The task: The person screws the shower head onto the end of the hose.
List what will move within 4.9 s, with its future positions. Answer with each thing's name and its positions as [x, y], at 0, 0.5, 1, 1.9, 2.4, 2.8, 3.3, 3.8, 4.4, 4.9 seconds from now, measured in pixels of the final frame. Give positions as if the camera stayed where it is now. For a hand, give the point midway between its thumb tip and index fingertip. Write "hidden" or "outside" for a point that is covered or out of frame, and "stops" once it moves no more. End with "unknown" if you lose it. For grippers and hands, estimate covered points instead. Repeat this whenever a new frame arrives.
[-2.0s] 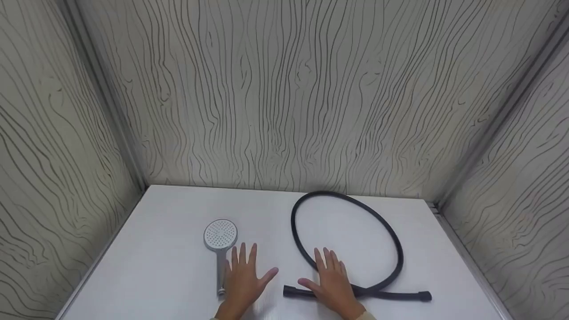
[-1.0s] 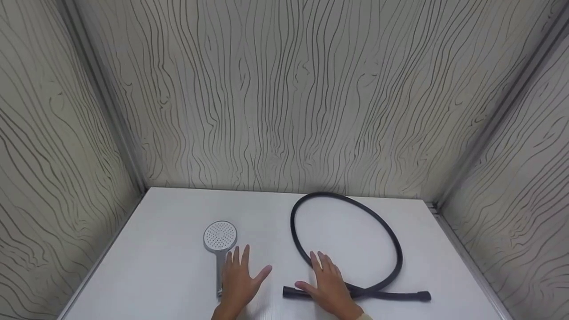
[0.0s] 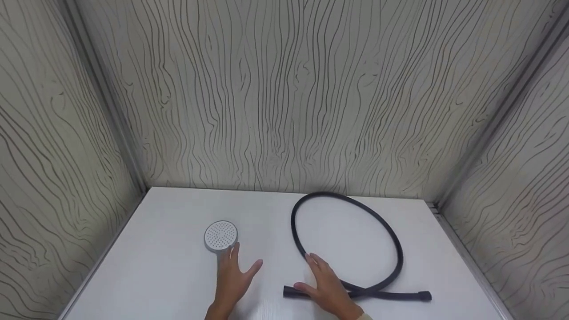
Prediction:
left hand: [257, 259] [251, 258] [243, 257] [231, 257] [227, 259] [226, 263] [227, 268] [228, 274] [230, 278] [229, 279]
right hand: [307, 276] [306, 277] [301, 279] [298, 280] [299, 284] [299, 286] [300, 288] [299, 290] stops

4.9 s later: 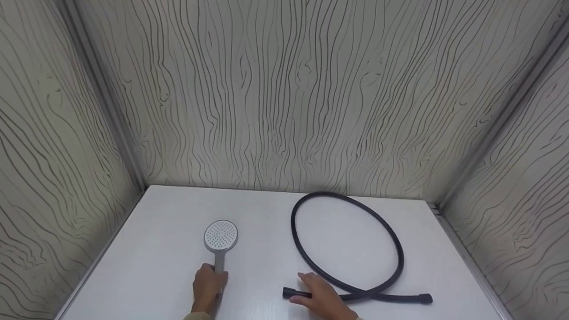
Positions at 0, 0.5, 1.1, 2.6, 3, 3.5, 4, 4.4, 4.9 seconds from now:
chrome shower head: [220, 246] [221, 247] [222, 247] [221, 248] [217, 246] [213, 239] [214, 237] stops
left hand: [228, 280] [229, 279] [234, 278] [237, 275] [234, 271] [234, 265] [235, 263] stops
right hand: [301, 295] [301, 297] [301, 305] [301, 307] [300, 303] [298, 297] [298, 295] [299, 292] [300, 289]

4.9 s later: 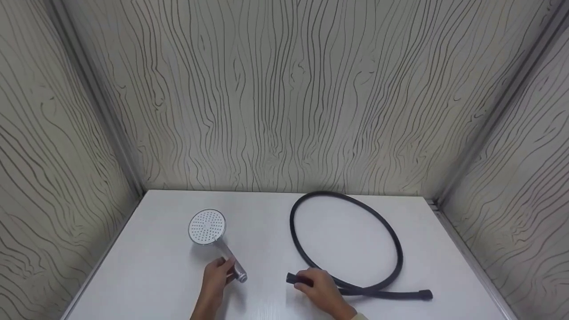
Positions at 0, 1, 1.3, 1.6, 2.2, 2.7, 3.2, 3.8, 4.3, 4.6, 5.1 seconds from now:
chrome shower head: [214, 238] [215, 238] [215, 239] [215, 240] [221, 241] [224, 242] [224, 245] [223, 250] [222, 245] stops
left hand: [237, 264] [241, 262] [241, 262] [242, 263] [248, 265] [251, 267] [250, 269] [247, 273] [250, 270] [252, 269] [256, 268]

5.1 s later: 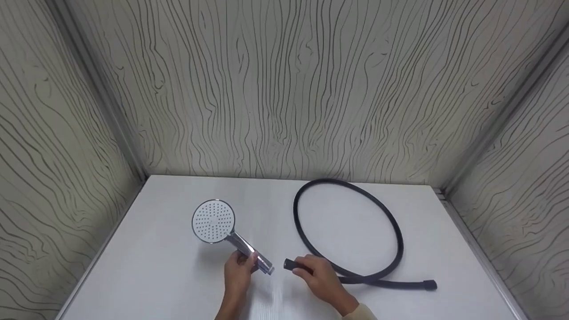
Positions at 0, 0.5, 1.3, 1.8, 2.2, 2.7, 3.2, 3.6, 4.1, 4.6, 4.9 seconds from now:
chrome shower head: [225, 232] [227, 232] [223, 232] [226, 236] [224, 243] [223, 248] stops
black shower hose: [366, 279] [368, 281] [371, 281] [375, 281] [378, 282] [379, 284] [384, 284] stops
left hand: [259, 256] [262, 258] [263, 255] [265, 256] [263, 262] [265, 264] stops

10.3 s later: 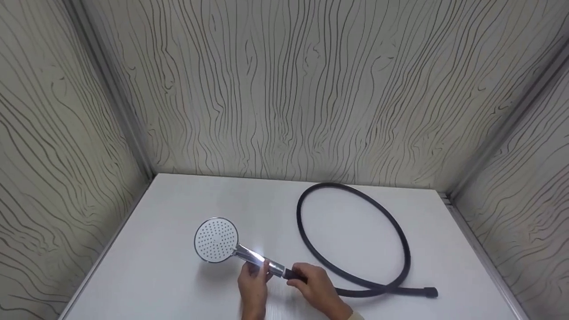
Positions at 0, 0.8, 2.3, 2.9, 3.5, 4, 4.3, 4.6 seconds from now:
chrome shower head: [231, 248] [231, 250] [228, 254] [228, 256] [231, 260] stops
left hand: [271, 265] [270, 267] [269, 268] [268, 271] [270, 277] stops

